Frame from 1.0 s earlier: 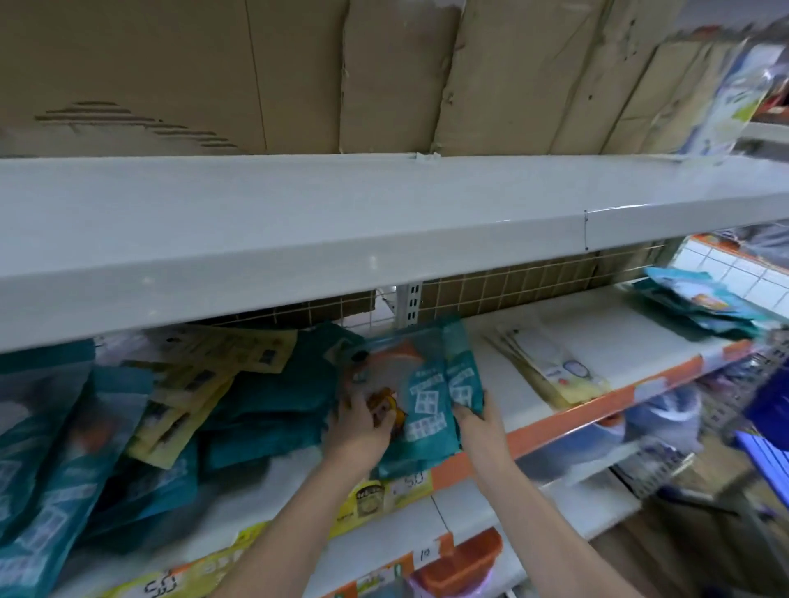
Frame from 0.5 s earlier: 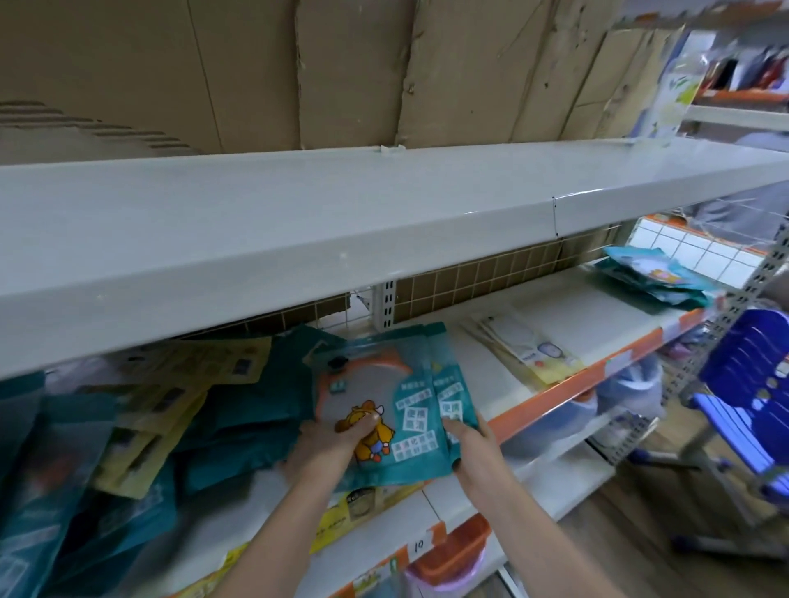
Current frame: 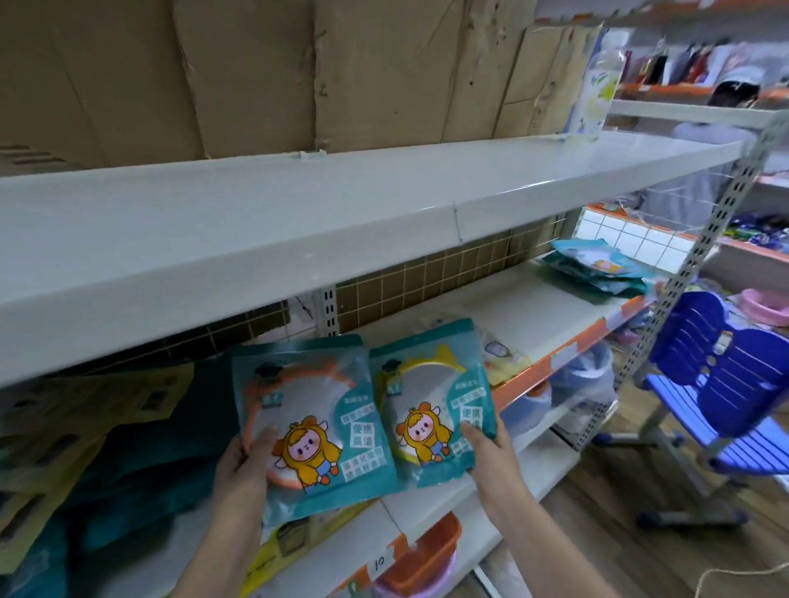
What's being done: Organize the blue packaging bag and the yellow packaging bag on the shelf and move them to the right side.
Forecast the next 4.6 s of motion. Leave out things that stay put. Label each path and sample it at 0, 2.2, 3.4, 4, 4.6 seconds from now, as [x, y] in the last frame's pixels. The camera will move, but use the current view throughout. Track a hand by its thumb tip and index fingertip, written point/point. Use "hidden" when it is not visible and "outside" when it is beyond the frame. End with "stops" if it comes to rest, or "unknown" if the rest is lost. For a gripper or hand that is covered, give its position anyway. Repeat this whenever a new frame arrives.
teal bag with orange-rimmed mirror: [311, 425] [585, 268] [608, 257] stops
teal bag with yellow-rimmed mirror: [432, 401] [607, 258] hidden hidden hidden
left hand: [278, 429]/[278, 421] [564, 272]/[572, 274] [574, 289]/[570, 291] [483, 421]/[488, 414] outside
right hand: [460, 425]/[465, 402] [632, 260]/[626, 256] [618, 261]/[607, 262] [532, 335]/[526, 333] [378, 419]/[374, 419]

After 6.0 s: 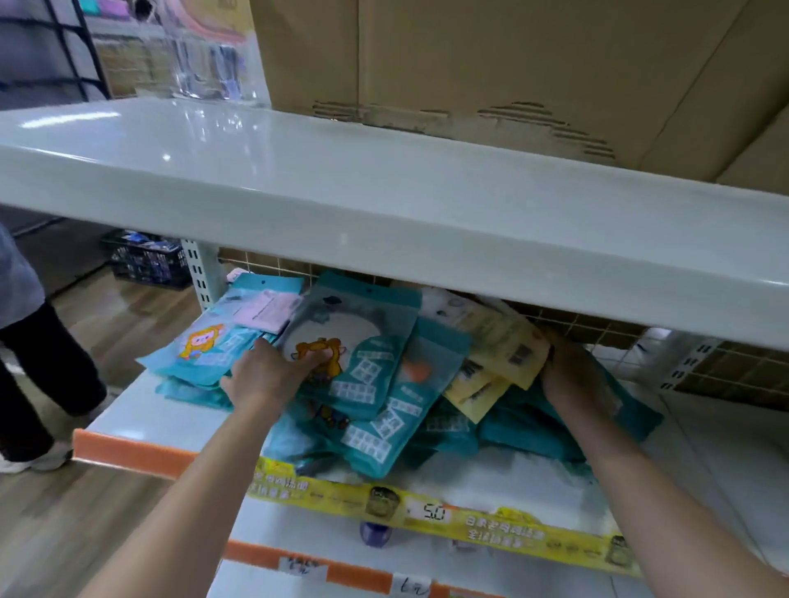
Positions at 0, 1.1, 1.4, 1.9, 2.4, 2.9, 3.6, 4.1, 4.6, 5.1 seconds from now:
teal bag with dark-rimmed mirror: [349, 343] [366, 324] [426, 353] [596, 453] [772, 550] outside outside outside outside outside
yellow and white bag with small round mirror: [512, 314] [552, 343] [630, 394] [732, 506] outside outside outside stops
left hand: [328, 348]/[269, 358] [318, 317]/[321, 317] [372, 347]/[372, 336] [524, 436]/[529, 426] [684, 538]/[668, 526] [739, 513]/[694, 499] [767, 473]/[763, 469] outside outside outside
right hand: [539, 337]/[530, 340] [620, 387]/[605, 368] [675, 454]/[664, 444] outside/[770, 566] outside outside outside outside outside outside

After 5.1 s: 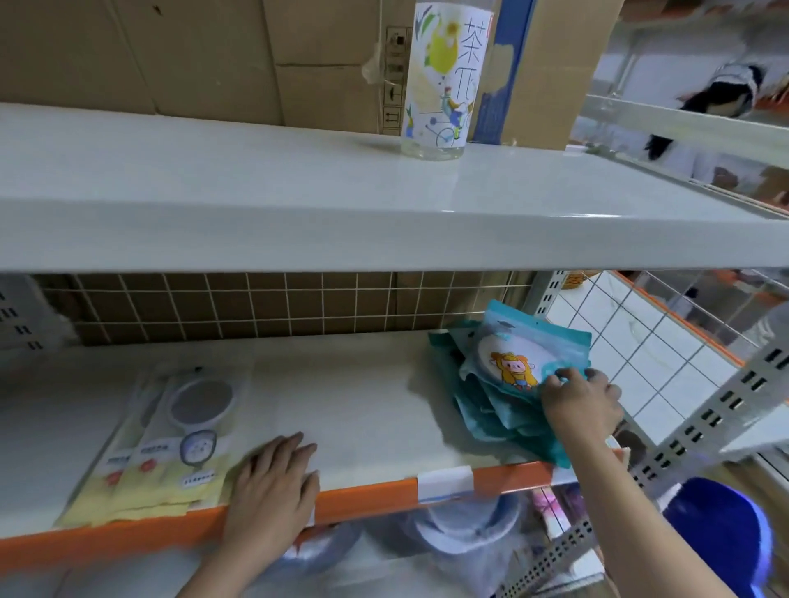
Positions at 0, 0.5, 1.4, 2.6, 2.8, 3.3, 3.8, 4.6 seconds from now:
left hand: [310, 485]/[306, 479] [168, 488]/[194, 471] outside outside outside outside outside outside
right hand: [557, 378]/[563, 374] [377, 397]/[370, 389] outside outside outside outside outside outside

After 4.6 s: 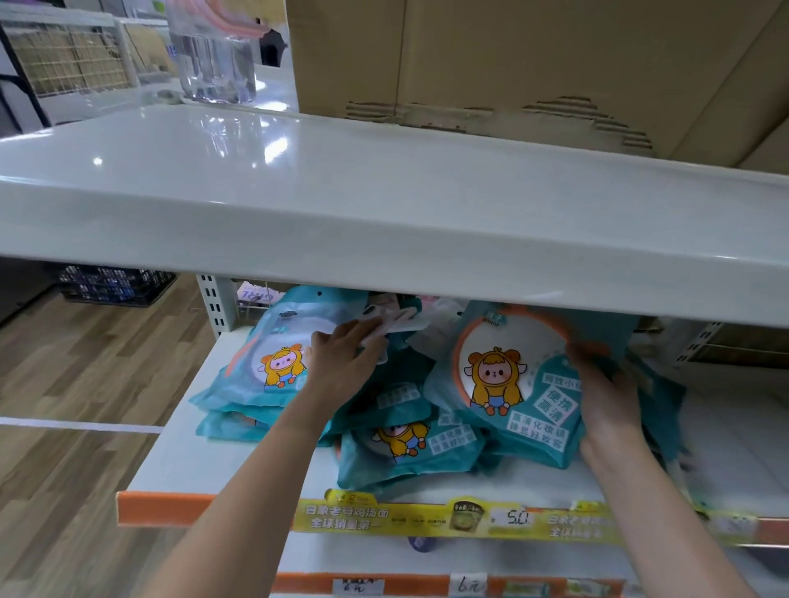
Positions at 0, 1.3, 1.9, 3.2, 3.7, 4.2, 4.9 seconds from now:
teal bag with orange spiky-rimmed mirror: [524, 376] [512, 383] [589, 442] outside outside outside hidden
small pale packet with handled item: [388, 321] [270, 369] [510, 414] [776, 459] hidden hidden [771, 454]
left hand: [379, 338]/[384, 323] [247, 367]/[256, 358] [485, 404]/[481, 387] [758, 439]/[723, 424] outside outside outside
right hand: [565, 348]/[570, 350] [558, 376]/[558, 374] [729, 479]/[728, 481] outside outside outside unknown

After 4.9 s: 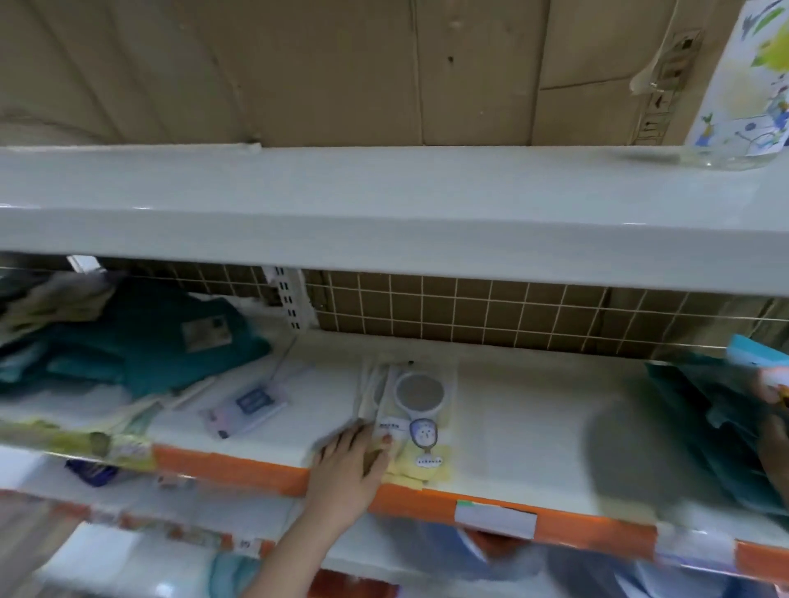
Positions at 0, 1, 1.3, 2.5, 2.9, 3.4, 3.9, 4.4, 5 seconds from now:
teal bag with yellow spiky-rimmed mirror: [185, 342] [185, 342] [186, 340] [195, 385] [163, 406] [275, 433] [484, 529] [576, 544] outside
yellow and white bag with small round mirror: [71, 298] [71, 298] [71, 298] [16, 354] [71, 381] [183, 401] [344, 393] [422, 407] [415, 403]
left hand: [389, 446]/[373, 418] outside [9, 341]/outside outside [9, 323]/[27, 339] [120, 355]/[123, 348] [287, 386]/[294, 382] [379, 418]/[362, 380] [447, 440]/[431, 388]

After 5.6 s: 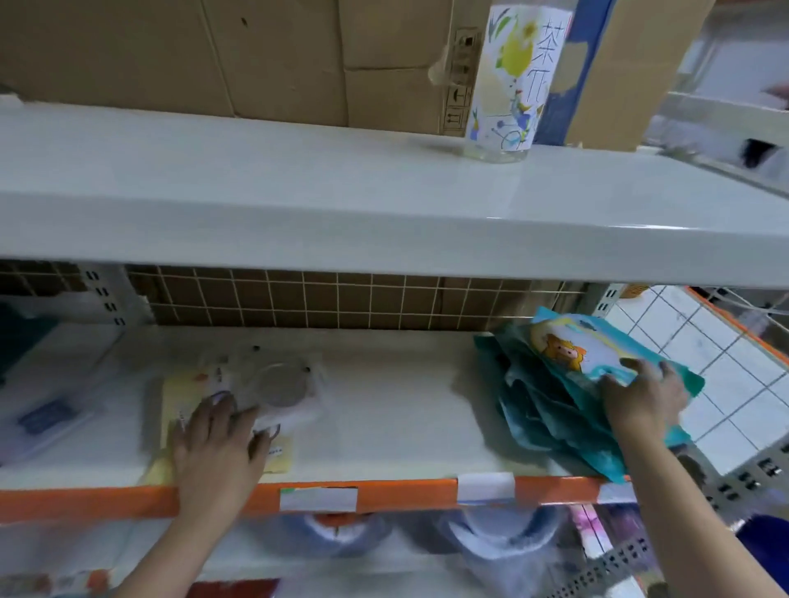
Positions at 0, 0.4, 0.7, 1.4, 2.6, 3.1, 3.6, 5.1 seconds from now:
teal bag with yellow spiky-rimmed mirror: [604, 360] [604, 358] [530, 352] stops
teal bag with yellow-rimmed mirror: [18, 335] [18, 335] [18, 335] [18, 335] outside outside [31, 341] [14, 439]
left hand: [263, 438]/[247, 429] [259, 434]/[246, 408] [134, 453]/[131, 438] outside outside outside outside outside
right hand: [608, 374]/[628, 360] [571, 367]/[593, 373] [423, 397]/[419, 388] outside outside outside outside outside

